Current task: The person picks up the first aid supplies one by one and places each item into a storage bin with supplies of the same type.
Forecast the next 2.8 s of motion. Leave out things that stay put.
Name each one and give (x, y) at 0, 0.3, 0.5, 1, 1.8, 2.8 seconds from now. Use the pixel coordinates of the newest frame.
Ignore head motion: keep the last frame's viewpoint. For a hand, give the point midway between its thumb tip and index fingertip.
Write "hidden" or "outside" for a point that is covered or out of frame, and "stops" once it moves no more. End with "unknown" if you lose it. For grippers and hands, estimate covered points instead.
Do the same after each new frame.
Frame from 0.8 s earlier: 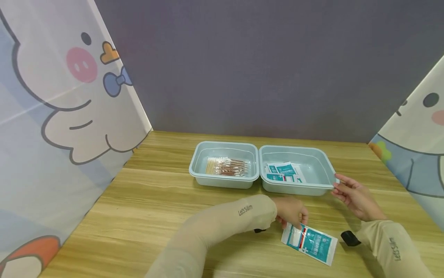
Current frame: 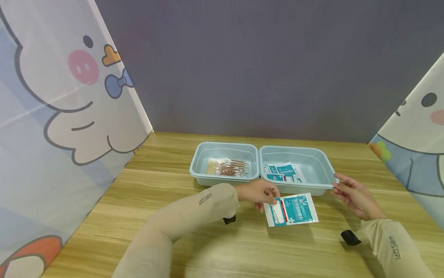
teal and white sachet packet: (291, 210) (285, 191) (282, 174) (275, 159) (287, 142) (287, 147)
left hand: (281, 206) (273, 190) (271, 175) (262, 161) (276, 148) (277, 150)

